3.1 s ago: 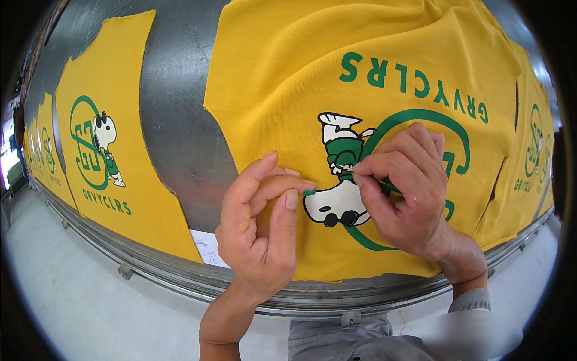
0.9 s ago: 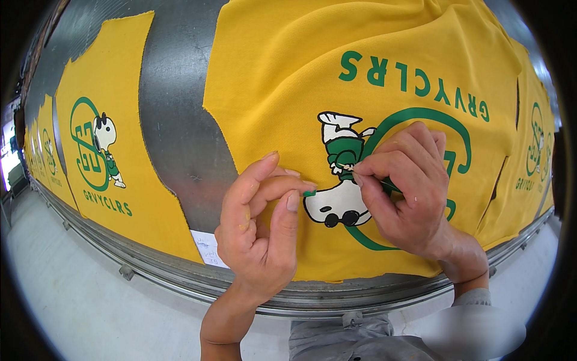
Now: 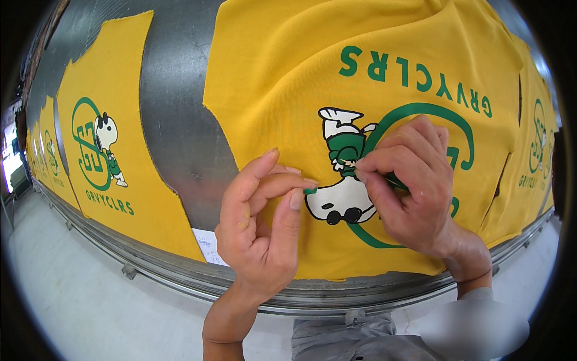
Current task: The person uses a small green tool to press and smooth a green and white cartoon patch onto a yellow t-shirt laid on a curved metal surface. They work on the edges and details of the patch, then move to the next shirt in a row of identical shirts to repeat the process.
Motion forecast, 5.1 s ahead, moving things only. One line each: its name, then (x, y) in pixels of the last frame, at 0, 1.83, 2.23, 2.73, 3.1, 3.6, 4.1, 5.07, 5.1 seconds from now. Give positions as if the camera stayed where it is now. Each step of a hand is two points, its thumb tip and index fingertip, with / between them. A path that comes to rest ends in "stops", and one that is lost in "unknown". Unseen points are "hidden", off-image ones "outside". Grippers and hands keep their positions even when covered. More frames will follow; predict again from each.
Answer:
thin wooden toothpick: (351, 162) (349, 161) (369, 158) (395, 154) (417, 150) (345, 190) (336, 194) (373, 157) (373, 157)
right hand: (376, 171)/(373, 168) (377, 167)/(374, 166) (375, 179)/(376, 183) (372, 184)/(373, 187) (414, 166)/(427, 160) (367, 199)/(371, 199) (357, 199)/(363, 198) (398, 157)/(401, 156) (397, 157)/(399, 156)

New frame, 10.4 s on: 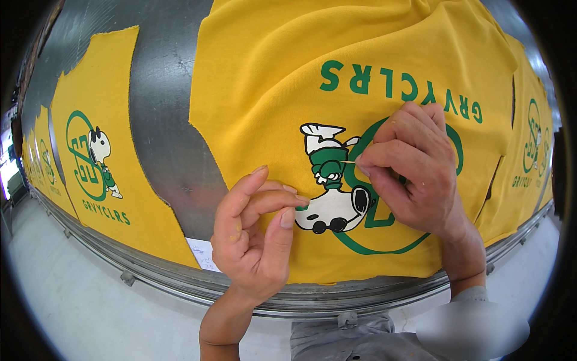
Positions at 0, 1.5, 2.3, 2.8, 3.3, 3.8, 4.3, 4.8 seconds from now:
thin wooden toothpick: (350, 162) (368, 221) (345, 220) (347, 219) (385, 185) (378, 185) stops
left hand: (287, 210)/(260, 170) (310, 219)/(296, 186) (312, 219)/(297, 187) (314, 219)/(299, 187) (275, 213)/(254, 178) (254, 206)/(234, 169) stops
right hand: (373, 165)/(374, 164) (374, 227)/(385, 230) (357, 226)/(363, 226) (358, 224)/(365, 225) (405, 182)/(411, 182) (397, 180)/(401, 181) stops

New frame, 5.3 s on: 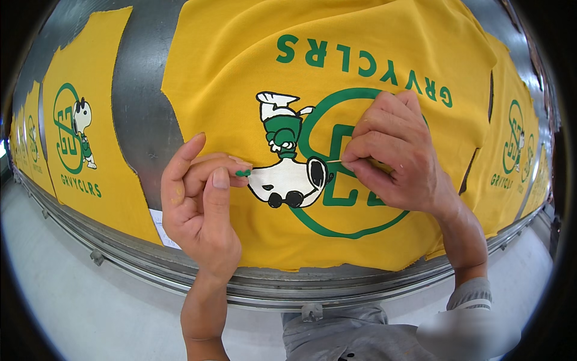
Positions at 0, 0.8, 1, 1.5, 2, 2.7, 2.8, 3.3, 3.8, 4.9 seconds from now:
thin wooden toothpick: (335, 162) (336, 162) (334, 161) (338, 168) (337, 201) (319, 200) (319, 200) (320, 200) (340, 172) hidden
right hand: (363, 159)/(362, 159) (360, 157)/(363, 159) (361, 159)/(363, 159) (363, 164)/(366, 164) (350, 205)/(358, 206) (328, 207)/(337, 205) (328, 207)/(337, 205) (333, 207)/(340, 206) (360, 172)/(363, 173) unknown

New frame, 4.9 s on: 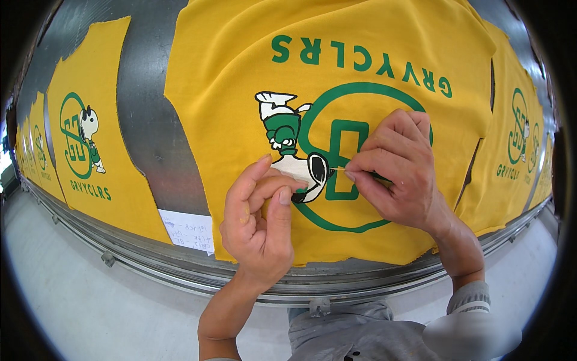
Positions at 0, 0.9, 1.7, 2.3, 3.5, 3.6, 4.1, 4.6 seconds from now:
thin wooden toothpick: hidden (339, 165) (338, 162) (339, 165) (327, 192) (324, 193) (338, 185) (352, 176)

